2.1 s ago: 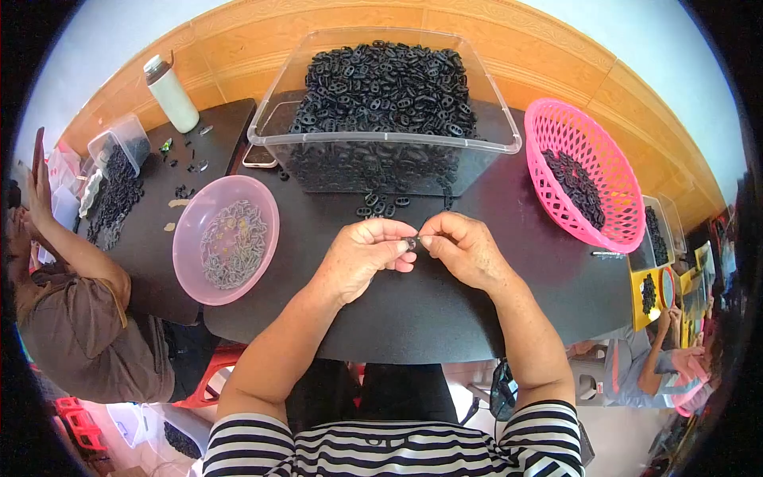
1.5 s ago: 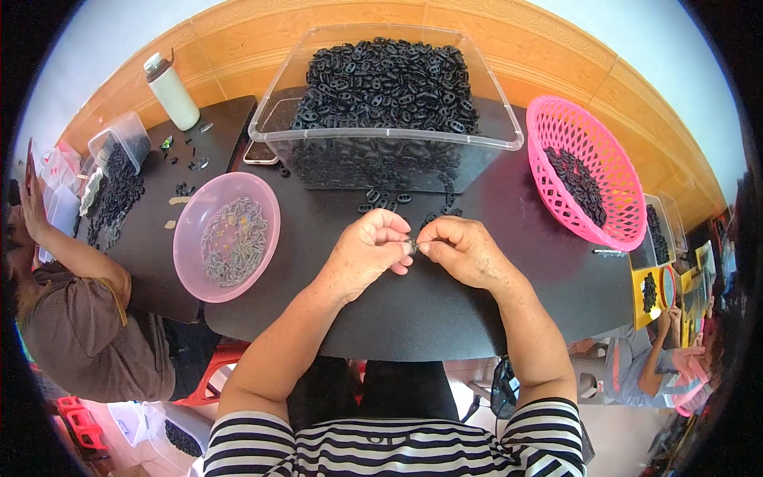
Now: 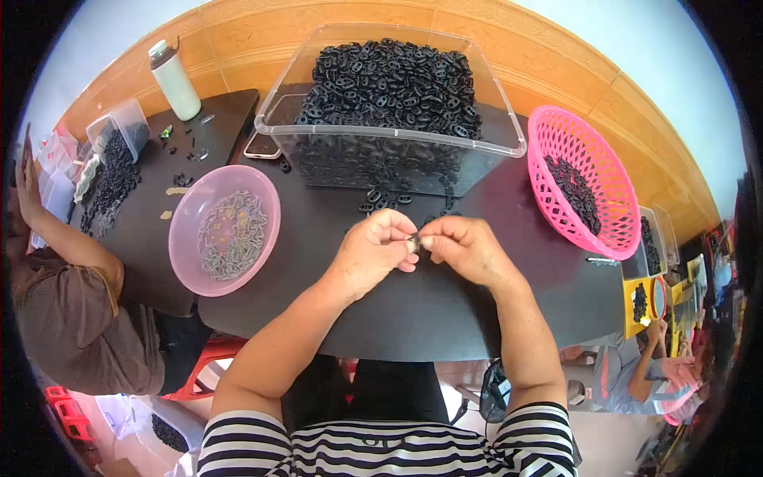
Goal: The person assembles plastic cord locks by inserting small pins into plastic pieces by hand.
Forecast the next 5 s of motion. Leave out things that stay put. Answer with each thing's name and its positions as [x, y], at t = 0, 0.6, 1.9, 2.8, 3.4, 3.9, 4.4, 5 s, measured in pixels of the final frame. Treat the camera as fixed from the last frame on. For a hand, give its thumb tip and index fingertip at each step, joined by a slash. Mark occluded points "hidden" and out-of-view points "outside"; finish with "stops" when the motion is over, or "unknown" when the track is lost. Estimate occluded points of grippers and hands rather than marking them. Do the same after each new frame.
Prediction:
black plastic cord lock plunger: [415, 242] [377, 206] [397, 225] [410, 237] [413, 234] [391, 219] [392, 220] [399, 228]
left hand: [412, 242]/[414, 231] [370, 205]/[375, 194] [390, 220]/[396, 211] [407, 236]/[409, 222] [408, 232]/[410, 220] [383, 215]/[386, 206] [386, 219]/[392, 208] [395, 229]/[401, 216]
right hand: [431, 244]/[429, 241] [466, 226]/[463, 215] [416, 244]/[414, 237] [424, 230]/[427, 229] [426, 227]/[420, 225] [440, 238]/[438, 231] [426, 236]/[423, 224] [433, 228]/[427, 222]

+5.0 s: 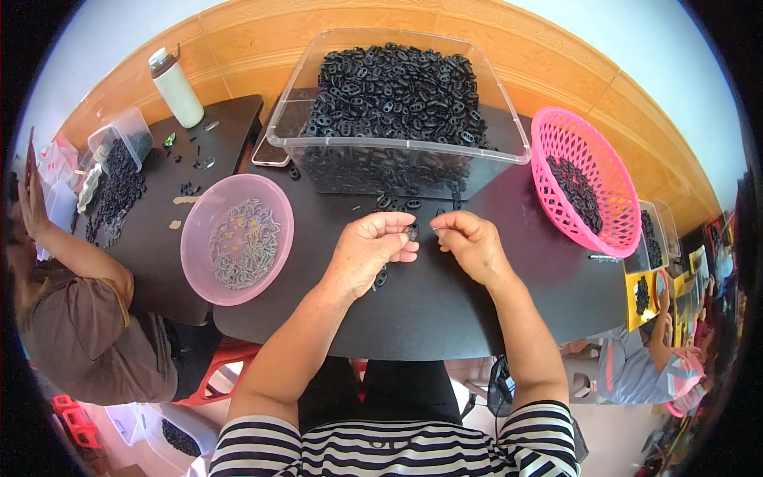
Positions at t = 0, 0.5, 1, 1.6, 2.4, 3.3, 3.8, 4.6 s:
black plastic cord lock plunger: [410, 233] [415, 240] [425, 240] [402, 228] [392, 214] [417, 243] stops
left hand: [407, 234]/[412, 221] [411, 237]/[413, 232] [421, 241]/[423, 235] [399, 220]/[401, 218] [386, 207]/[389, 201] [412, 236]/[414, 235] [414, 246]/[416, 229] [415, 245]/[416, 230]
right hand: [442, 231]/[436, 225] [437, 235]/[437, 234] [432, 229]/[432, 235] [433, 233]/[434, 231] [395, 262]/[394, 256] [426, 234]/[428, 231] [429, 236]/[430, 237] [426, 241]/[428, 240]

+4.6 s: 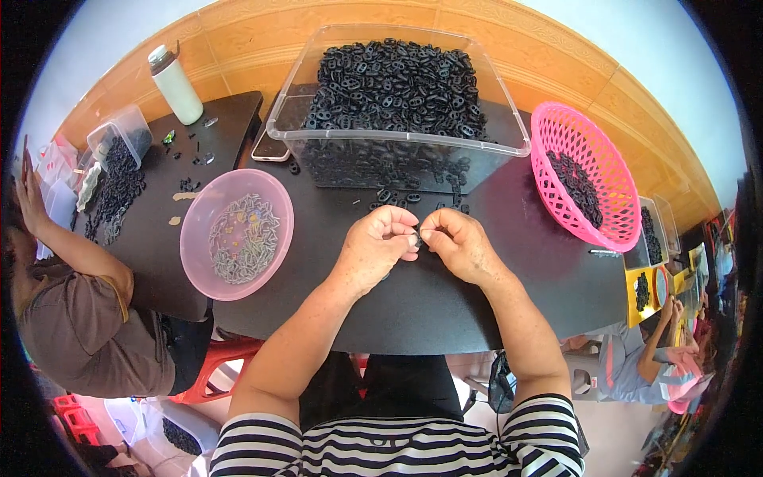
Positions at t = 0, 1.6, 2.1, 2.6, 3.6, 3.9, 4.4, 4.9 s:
black plastic cord lock plunger: [417, 240] [415, 229] [379, 192] [386, 193] [407, 217] [411, 222] [410, 221] [416, 225]
black oval cord lock housing: [383, 275] [383, 275] [383, 275] [400, 253] [433, 210] [420, 218] [419, 224] [432, 210]
small metal spring pin: [418, 231] [421, 222] [382, 184] [388, 188] [411, 213] hidden hidden hidden
left hand: [415, 238]/[416, 223] [411, 228]/[412, 218] [371, 193]/[373, 183] [376, 197]/[380, 187] [400, 218]/[404, 210] [406, 220]/[410, 213] stops
right hand: [426, 235]/[428, 234] [438, 218]/[430, 219] [431, 235]/[429, 229] [407, 255]/[400, 241] [444, 209]/[444, 202] [432, 217]/[429, 210] [429, 226]/[423, 216] [441, 213]/[440, 208]

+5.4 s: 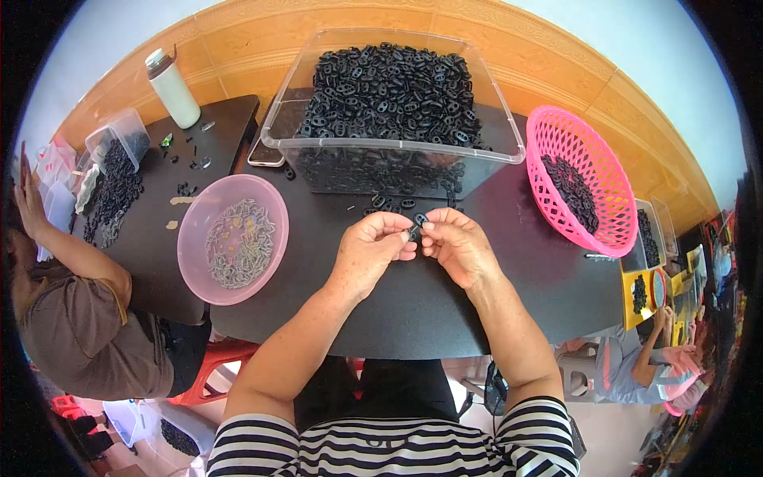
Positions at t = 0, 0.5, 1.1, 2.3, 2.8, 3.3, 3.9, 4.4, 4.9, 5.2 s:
black plastic cord lock plunger: [412, 233] [412, 236] [410, 235] [411, 243] [411, 244] [410, 248] [406, 236] [407, 239] [408, 246] [411, 248]
black oval cord lock housing: [421, 221] [417, 223] [412, 226] [413, 236] [412, 238] [411, 242] [407, 233] [410, 237] [412, 245] [414, 247]
left hand: [406, 232]/[410, 225] [406, 234]/[406, 229] [405, 232]/[401, 220] [406, 242]/[407, 232] [407, 246]/[409, 231] [405, 250]/[408, 235] [400, 230]/[403, 226] [398, 231]/[401, 228] [401, 238]/[405, 238] [404, 240]/[408, 241]
right hand: [429, 224]/[429, 218] [425, 228]/[426, 222] [420, 231]/[422, 225] [422, 241]/[421, 234] [421, 242]/[420, 234] [420, 245]/[418, 239] [411, 253]/[412, 225] [407, 253]/[411, 229] [410, 259]/[414, 239] [414, 260]/[416, 242]

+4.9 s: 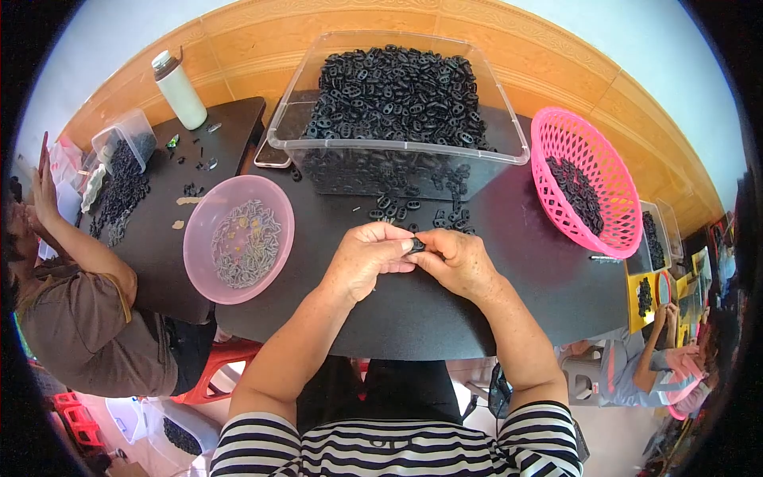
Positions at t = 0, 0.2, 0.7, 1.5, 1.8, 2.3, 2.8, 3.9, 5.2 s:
small metal spring pin: hidden hidden hidden [373, 286] [396, 264] [432, 230] [425, 237] [416, 236] [474, 201]
left hand: [406, 239]/[411, 239] [409, 241]/[413, 242] [408, 232]/[414, 233] [382, 220]/[383, 217] [386, 216]/[387, 214] [408, 235]/[409, 231] [410, 233]/[412, 233] [410, 232]/[414, 234] [449, 244]/[450, 232]
right hand: [415, 259]/[419, 240] [419, 261]/[422, 243] [420, 254]/[422, 233] [427, 251]/[425, 242] [382, 290]/[385, 286] [439, 229]/[433, 225] [433, 234]/[430, 224] [423, 237]/[420, 239] [482, 204]/[477, 210]

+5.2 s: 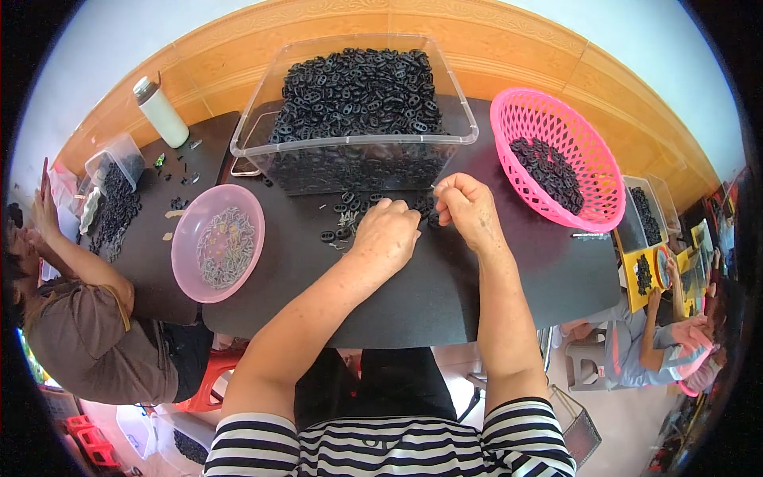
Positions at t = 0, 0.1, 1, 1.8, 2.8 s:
small metal spring pin: [433, 187] [431, 189] [393, 221] [392, 221] [388, 231]
left hand: [415, 233]/[416, 221] [413, 232]/[413, 222] [356, 223]/[365, 211] [360, 224]/[366, 220] [365, 230]/[373, 222]
right hand: [441, 190]/[438, 196] [438, 191]/[436, 198] [402, 222]/[402, 228] [401, 222]/[400, 228] [398, 230]/[398, 236]

